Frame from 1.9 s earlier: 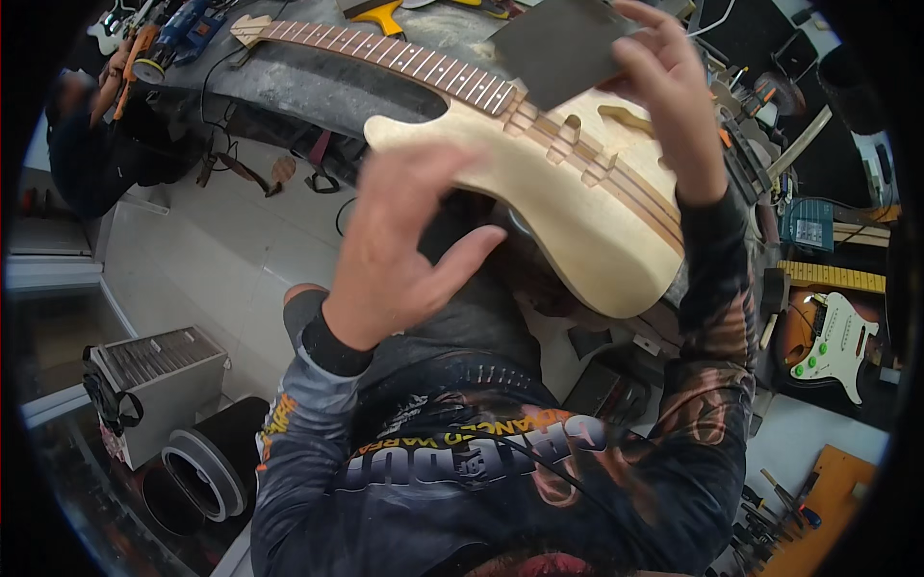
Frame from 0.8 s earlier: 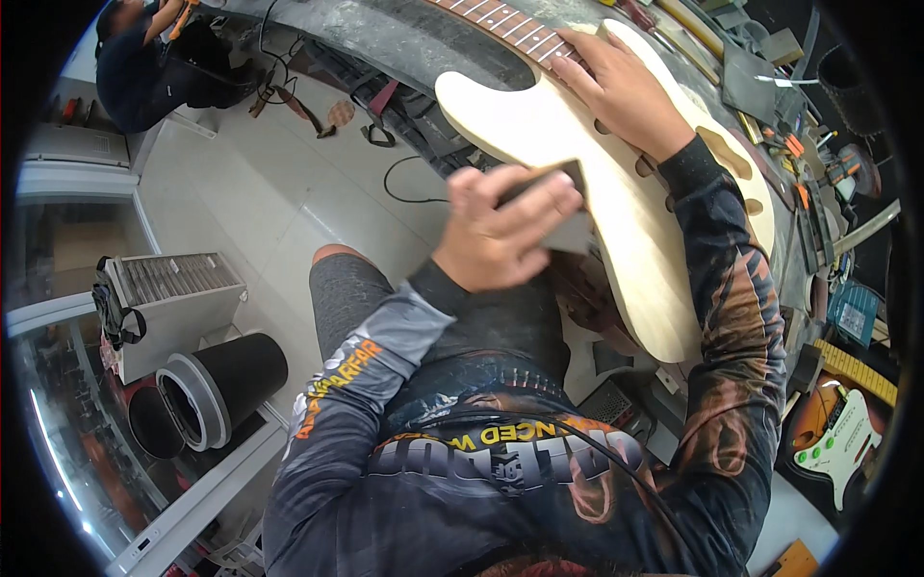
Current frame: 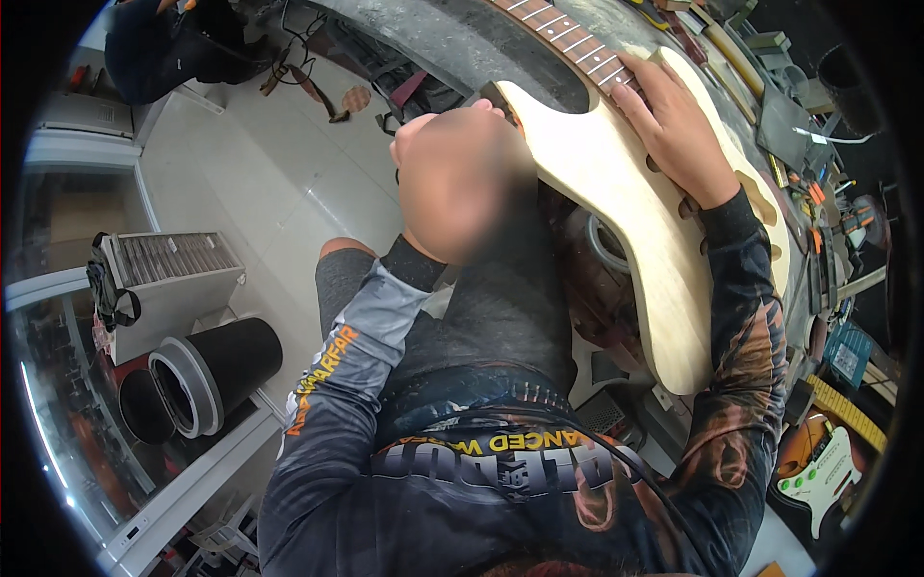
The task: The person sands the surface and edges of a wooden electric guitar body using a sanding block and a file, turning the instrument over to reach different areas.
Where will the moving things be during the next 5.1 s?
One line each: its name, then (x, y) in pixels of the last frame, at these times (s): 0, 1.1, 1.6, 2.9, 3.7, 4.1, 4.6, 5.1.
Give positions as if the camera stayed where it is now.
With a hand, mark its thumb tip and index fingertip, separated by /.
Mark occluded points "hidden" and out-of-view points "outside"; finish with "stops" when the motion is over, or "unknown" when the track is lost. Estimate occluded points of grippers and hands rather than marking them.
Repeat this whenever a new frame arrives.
unfinished wooden electric guitar: (635, 173) (629, 173) (652, 185) stops
dark square sanding block: (498, 113) (480, 119) (575, 225) (610, 289) (616, 296) (615, 292) (608, 298) (612, 312)
left hand: (480, 174)/(497, 115) (484, 138)/(489, 97) (545, 252)/(594, 219) (561, 296)/(627, 278) (579, 297)/(635, 295) (589, 311)/(628, 307) (589, 311)/(619, 306) (601, 342)/(635, 341)
right hand: (621, 87)/(624, 58) (609, 87)/(615, 59) (607, 93)/(609, 61) (612, 86)/(615, 62) (613, 84)/(616, 64) (597, 101)/(601, 64) (601, 96)/(606, 65) (609, 86)/(615, 68)

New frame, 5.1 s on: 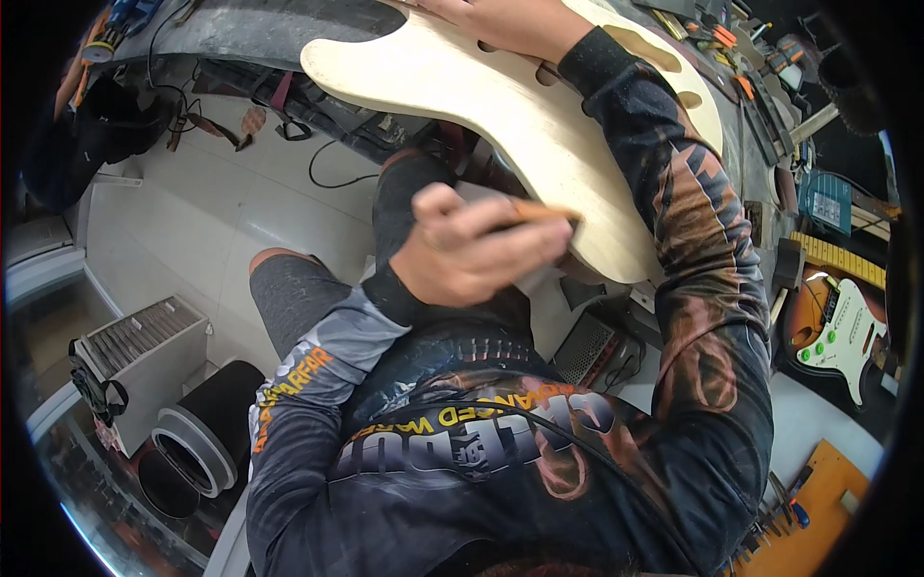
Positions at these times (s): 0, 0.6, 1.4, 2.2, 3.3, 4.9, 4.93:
dark square sanding block: (520, 219) (502, 188) (508, 178) (480, 146) (469, 148) (328, 56) (329, 44)
left hand: (523, 256)/(556, 241) (485, 210)/(525, 184) (480, 216)/(534, 173) (473, 191)/(504, 141) (443, 177)/(485, 127) (335, 98)/(321, 41) (335, 93)/(319, 39)

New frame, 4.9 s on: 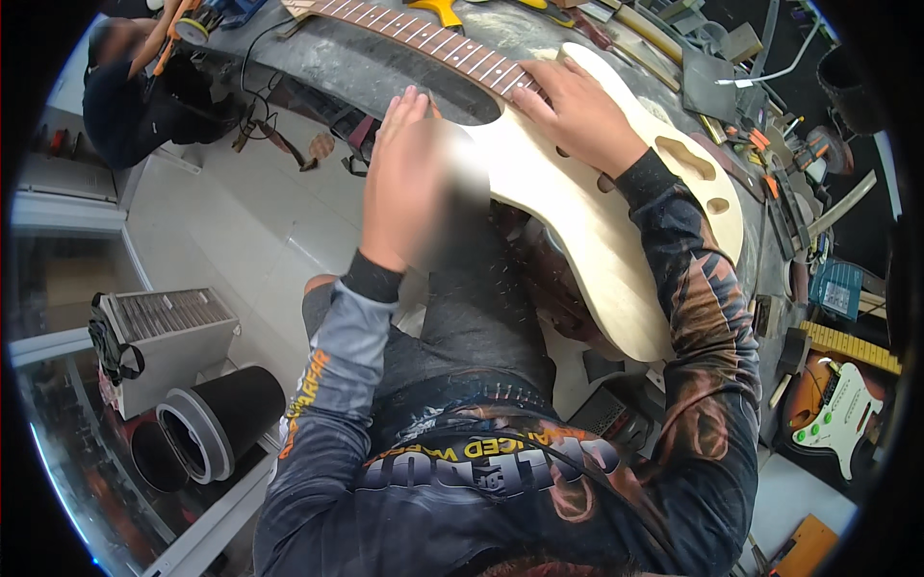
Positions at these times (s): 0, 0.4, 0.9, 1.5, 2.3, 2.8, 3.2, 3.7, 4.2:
dark square sanding block: (432, 113) (417, 128) (423, 165) (422, 156) (516, 222) (469, 183) (468, 182) (454, 167) (513, 194)
left hand: (431, 159)/(424, 105) (416, 174)/(409, 118) (419, 185)/(410, 131) (439, 187)/(410, 129) (552, 278)/(533, 196) (504, 241)/(500, 176) (502, 233)/(495, 168) (496, 226)/(498, 163) (524, 224)/(520, 164)

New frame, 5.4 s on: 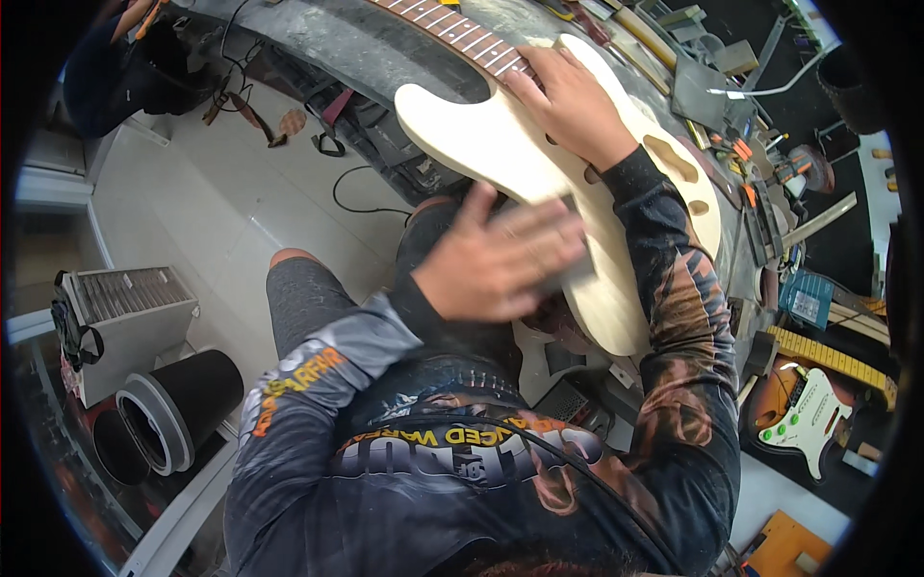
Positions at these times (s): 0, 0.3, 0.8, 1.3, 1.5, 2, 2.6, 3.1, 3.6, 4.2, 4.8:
unfinished wooden electric guitar: (563, 162) (561, 161) (570, 158) (586, 162) (586, 162) (586, 162) (571, 140) (566, 144) (570, 136) (570, 138) (576, 156)
dark square sanding block: (552, 245) (548, 245) (529, 274) (268, 181) (248, 167) (299, 165) (545, 261) (494, 190) (420, 127) (426, 128) (518, 298)
left hand: (527, 284)/(562, 223) (516, 273)/(574, 233) (475, 311)/(536, 267) (228, 185)/(268, 146) (217, 165)/(254, 128) (265, 145)/(310, 128) (514, 272)/(556, 239) (493, 242)/(533, 206) (420, 150)/(436, 108) (444, 167)/(448, 117) (491, 324)/(534, 294)
right hand: (508, 75)/(517, 52) (507, 80)/(516, 55) (534, 78)/(533, 53) (431, 278)/(437, 223) (457, 254)/(458, 209) (435, 208)/(460, 161) (615, 132)/(644, 104) (614, 128)/(644, 99) (619, 131)/(646, 103) (614, 130)/(643, 102) (583, 220)/(621, 181)

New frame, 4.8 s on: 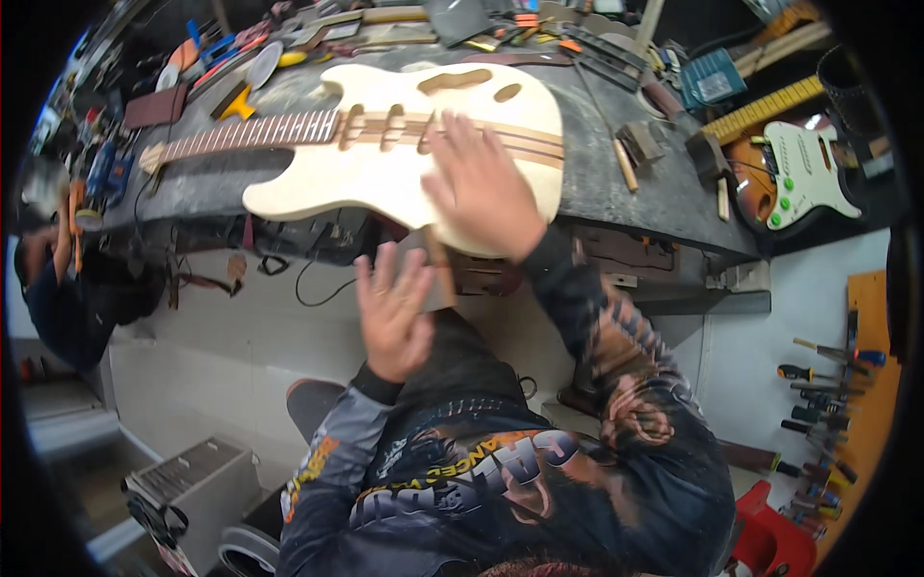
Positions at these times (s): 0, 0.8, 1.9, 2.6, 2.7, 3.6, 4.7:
unfinished wooden electric guitar: (387, 141) (403, 144) (391, 141) (389, 140) (389, 140) (395, 133) (387, 204)
dark square sanding block: (419, 271) (359, 207) (361, 236) (295, 256) (275, 268) (250, 191) (253, 282)
left hand: (418, 305)/(424, 259) (358, 244)/(361, 195) (361, 276)/(360, 229) (279, 282)/(279, 253) (244, 285)/(254, 264) (220, 199)/(236, 185) (230, 303)/(239, 280)
right hand: (429, 179)/(437, 129) (545, 216)/(547, 172) (518, 187)/(514, 141) (453, 318)/(430, 304) (493, 246)/(478, 229) (500, 162)/(504, 118) (537, 126)/(552, 115)

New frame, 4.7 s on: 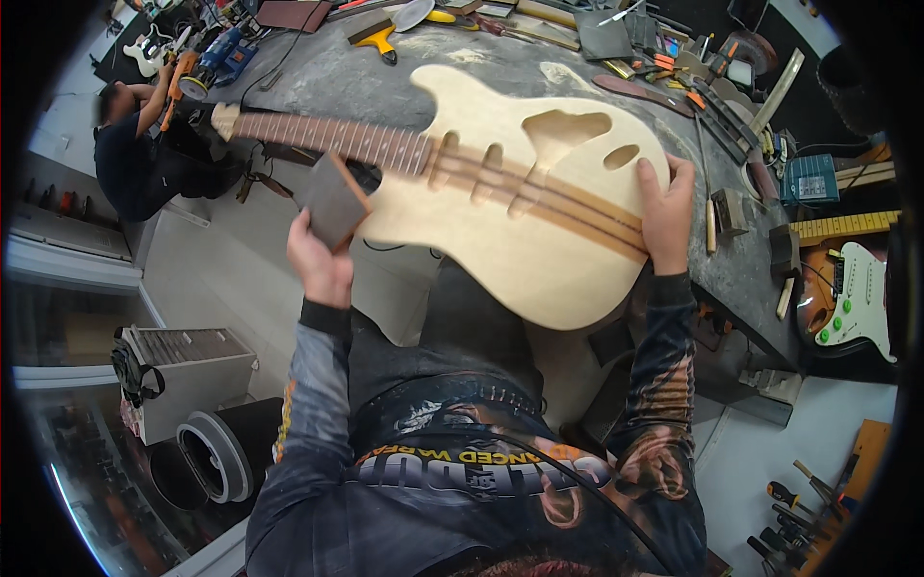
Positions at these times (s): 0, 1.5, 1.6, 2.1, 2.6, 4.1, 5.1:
unfinished wooden electric guitar: (484, 179) (457, 247) (453, 248) (459, 228) (471, 227) (491, 235) (479, 222)
dark square sanding block: (332, 201) (323, 255) (319, 262) (297, 242) (497, 113) (530, 158) (503, 112)
left hand: (303, 209)/(319, 194) (312, 234)/(342, 243) (309, 239)/(337, 249) (274, 236)/(298, 227) (467, 125)/(505, 94) (511, 177)/(557, 165) (501, 149)/(547, 135)
right hand: (641, 158)/(658, 154) (526, 141)/(536, 118) (534, 162)/(548, 135) (552, 230)/(557, 238) (555, 245)/(553, 228) (553, 234)/(545, 239) (553, 235)/(548, 236)

